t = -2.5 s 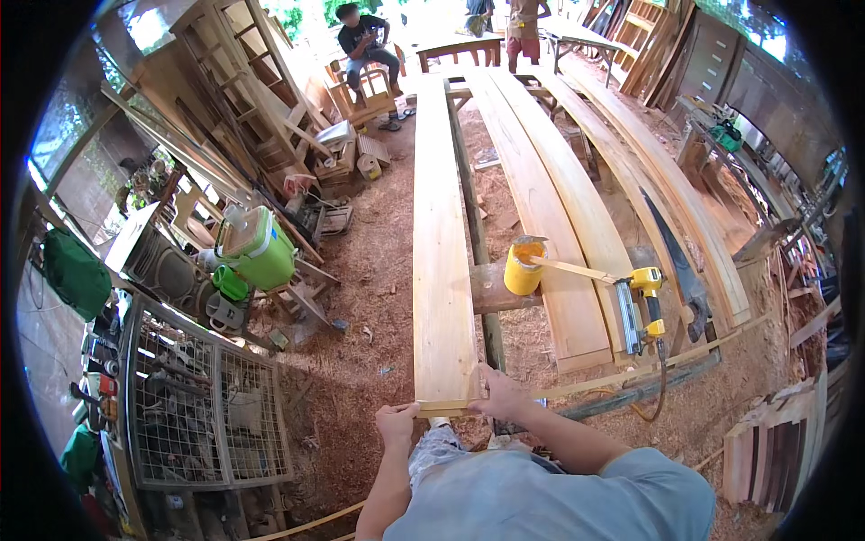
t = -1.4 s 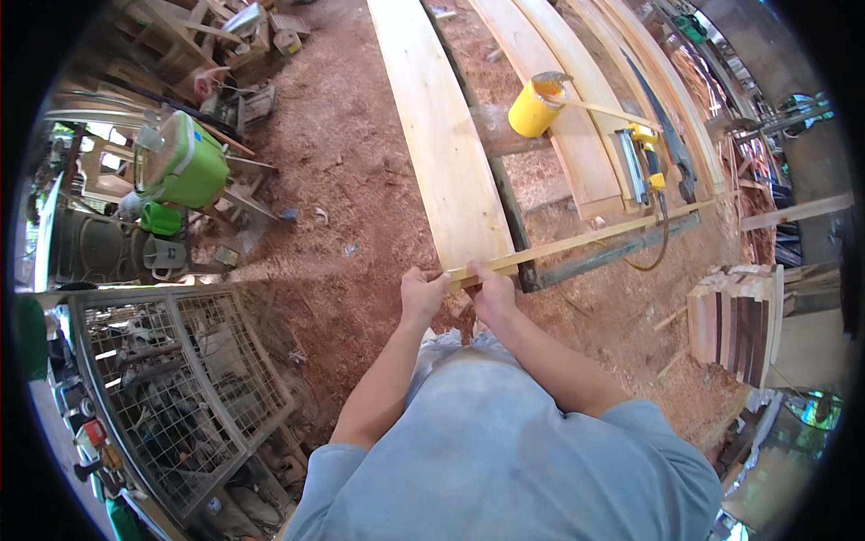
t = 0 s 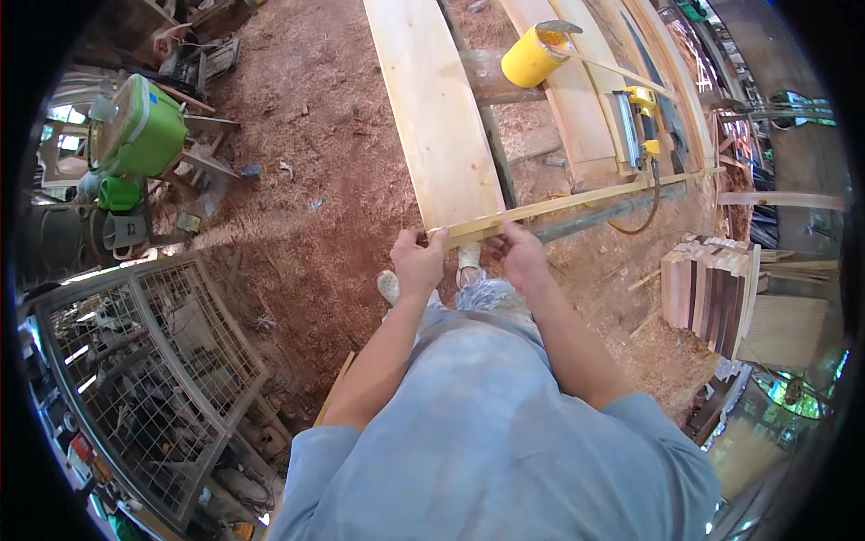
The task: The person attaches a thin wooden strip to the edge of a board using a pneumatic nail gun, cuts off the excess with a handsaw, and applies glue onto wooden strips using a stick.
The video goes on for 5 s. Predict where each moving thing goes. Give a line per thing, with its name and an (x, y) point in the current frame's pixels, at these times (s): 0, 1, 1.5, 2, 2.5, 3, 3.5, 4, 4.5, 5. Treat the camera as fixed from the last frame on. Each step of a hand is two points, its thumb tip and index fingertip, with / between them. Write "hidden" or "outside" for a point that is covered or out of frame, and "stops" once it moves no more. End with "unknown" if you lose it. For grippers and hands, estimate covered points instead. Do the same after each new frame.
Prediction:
long thin wooden strip: (574, 200) (583, 200) (594, 189) (586, 193) (590, 195) (587, 197) (588, 204) (578, 201) (562, 200) (559, 206)
yellow pneumatic nail gun: (641, 119) (641, 119) (641, 119) (641, 119) (641, 119) (641, 119) (640, 126) (623, 323) (502, 302) (515, 254)
left hand: (442, 229)/(426, 230) (427, 233)/(411, 237) (419, 224)/(404, 234) (416, 224)/(387, 213) (461, 229)/(452, 188) (446, 231)/(437, 195) (454, 239)/(444, 209) (470, 241)/(471, 207) (468, 224)/(470, 182) (474, 230)/(475, 194)
right hand: (512, 212)/(501, 216) (472, 222)/(465, 234) (466, 212)/(460, 222) (456, 217)/(455, 222) (463, 213)/(460, 217) (645, 156)/(643, 149) (648, 142)/(653, 135) (590, 339)/(608, 330) (485, 289)/(484, 293) (492, 232)/(497, 239)

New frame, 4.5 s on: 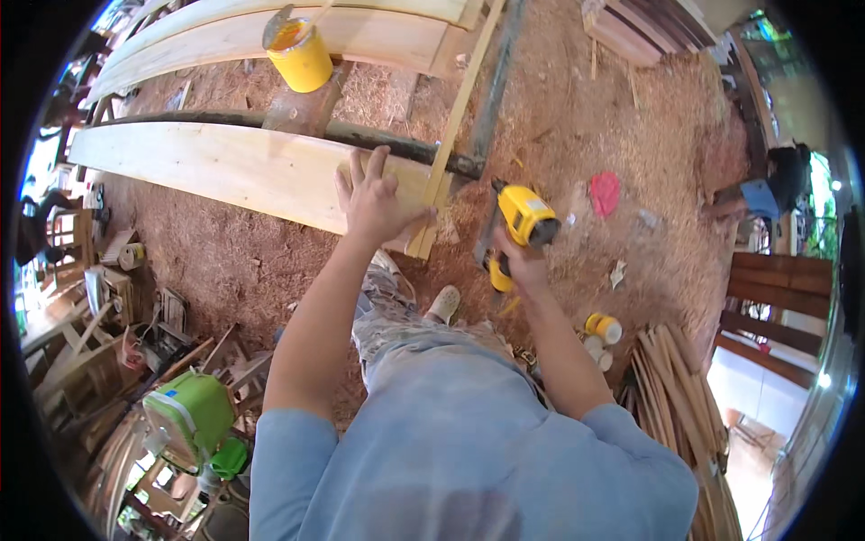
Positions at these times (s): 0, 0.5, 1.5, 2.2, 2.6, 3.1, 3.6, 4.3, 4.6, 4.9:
long thin wooden strip: (459, 108) (460, 117) (452, 142) (447, 147) (454, 144) (464, 149) (469, 156) (460, 151) (460, 149) (454, 142)
yellow pneumatic nail gun: (518, 226) (479, 188) (468, 235) (457, 232) (461, 240) (494, 257) (481, 323) (449, 287) (441, 298) (440, 295)
left hand: (427, 211)/(391, 184) (436, 210)/(404, 186) (438, 217)/(403, 197) (437, 220)/(407, 191) (429, 236)/(411, 181) (436, 252)/(413, 199) (455, 244)/(432, 212) (451, 233)/(446, 187) (454, 237)/(439, 194) (464, 207)/(448, 172)
right hand: (497, 229)/(500, 232) (448, 193)/(459, 190) (434, 236)/(445, 223) (418, 248)/(429, 230) (419, 255)/(430, 239) (462, 269)/(478, 252) (482, 353)/(480, 303) (472, 324)/(471, 274) (464, 338)/(465, 280) (462, 336)/(463, 281)

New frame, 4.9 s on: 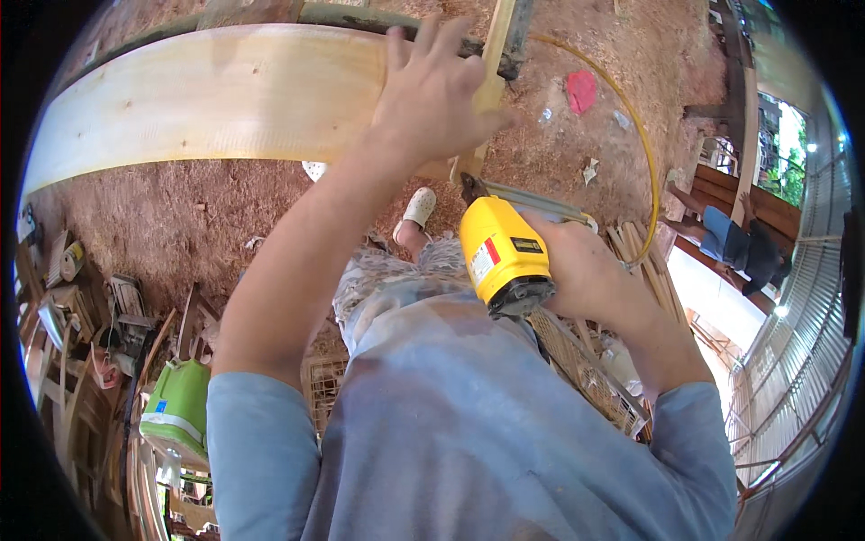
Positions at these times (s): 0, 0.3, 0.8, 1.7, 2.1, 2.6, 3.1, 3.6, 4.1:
long thin wooden strip: (499, 34) (502, 36) (502, 36) (497, 46) (494, 44) (500, 43) (490, 31) outside outside
yellow pneumatic nail gun: (504, 249) (506, 249) (511, 242) (515, 259) (517, 259) (520, 253) (524, 249) (599, 172) (572, 75)
left hand: (495, 117)/(471, 69) (430, 209)/(411, 217) (472, 114)/(435, 94) (483, 148)/(470, 94) (483, 148)/(472, 92) (484, 147)/(476, 93) (454, 144)/(440, 86) (454, 147)/(410, 121) (465, 113)/(413, 86)
right hand: (512, 284)/(504, 213) (513, 285)/(508, 225) (525, 280)/(509, 213) (511, 281)/(512, 219) (534, 301)/(517, 213) (519, 282)/(519, 221) (535, 274)/(533, 221) (594, 215)/(597, 162) (606, 123)/(580, 93)

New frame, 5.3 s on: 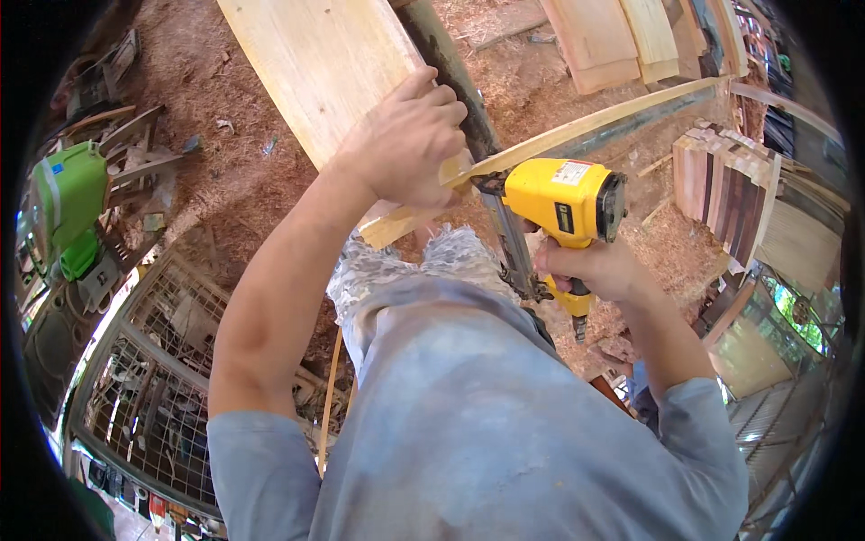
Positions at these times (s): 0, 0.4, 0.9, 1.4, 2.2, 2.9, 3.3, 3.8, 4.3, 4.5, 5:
yellow pneumatic nail gun: (554, 210) (563, 205) (560, 202) (548, 215) (549, 217) (554, 220) (556, 235) (552, 224) (530, 218) (532, 223) (540, 225)
left hand: (450, 186)/(443, 147) (452, 187)/(448, 148) (451, 189)/(444, 147) (381, 226)/(338, 200) (410, 212)/(394, 216) (418, 226)/(395, 200) (413, 230)/(384, 218) (413, 225)/(387, 212) (340, 235)/(301, 230) (351, 242)/(310, 241) (411, 220)/(378, 188)
right hand: (542, 258)/(533, 229) (555, 256)/(539, 228) (550, 250)/(537, 227) (539, 269)/(520, 237) (531, 271)/(518, 238) (539, 276)/(532, 247) (538, 289)/(534, 246) (534, 277)/(532, 253) (519, 275)/(510, 252) stops

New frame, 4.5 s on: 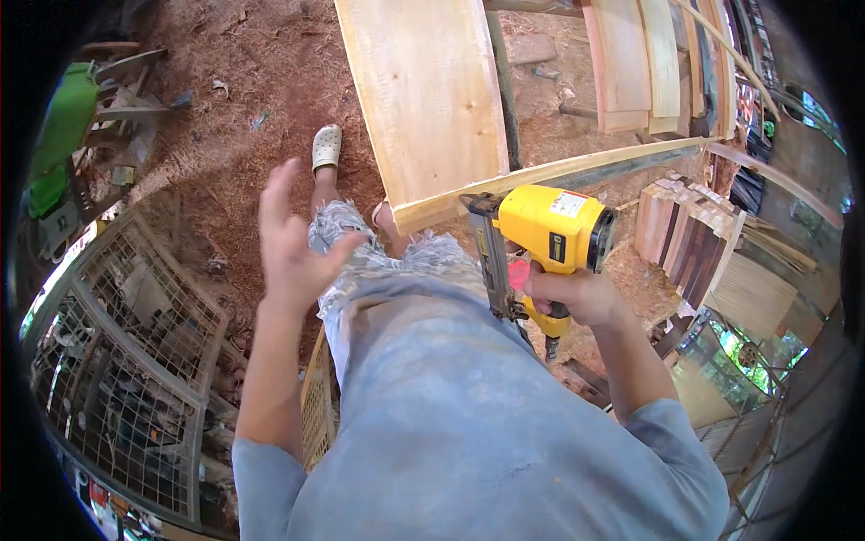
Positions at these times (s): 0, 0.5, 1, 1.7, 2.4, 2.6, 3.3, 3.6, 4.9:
yellow pneumatic nail gun: (546, 235) (551, 237) (544, 236) (534, 241) (594, 212) (671, 154) (642, 50) (676, 63) (681, 70)
left hand: (360, 226)/(317, 216) (429, 214)/(405, 174) (425, 214)/(393, 185) (244, 230)/(231, 237) (244, 180)/(239, 189) (280, 225)/(272, 236) (325, 282)/(319, 285) (310, 236)/(304, 244) (398, 316)/(392, 323)
right hand: (529, 284)/(516, 258) (528, 287)/(518, 256) (532, 280)/(515, 243) (519, 287)/(508, 259) (580, 234)/(583, 209) (664, 171)/(658, 160) (614, 63)/(639, 42) (632, 62)/(624, 56) (476, 150)/(423, 159)

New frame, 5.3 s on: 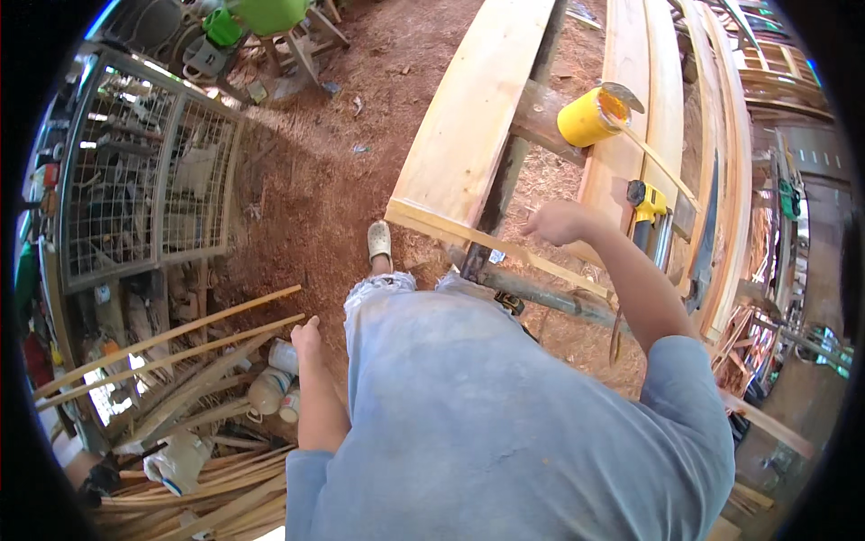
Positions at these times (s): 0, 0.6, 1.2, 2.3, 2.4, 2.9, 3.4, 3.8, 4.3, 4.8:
left hand: (313, 321)/(307, 329) (463, 131)/(454, 96) (591, 139)/(584, 104) (584, 140)/(576, 104) (579, 134)/(576, 98) (289, 231)/(282, 233) (349, 368)/(347, 370) (334, 327)/(333, 333) (426, 206)/(375, 189) (294, 189)/(273, 196)
right hand: (533, 224)/(502, 222) (597, 168)/(591, 135) (613, 128)/(601, 119) (610, 156)/(602, 138) (601, 179)/(596, 164) (489, 230)/(475, 218) (420, 195)/(390, 193) (473, 213)/(440, 213) (552, 241)/(546, 204) (534, 190)/(530, 172)

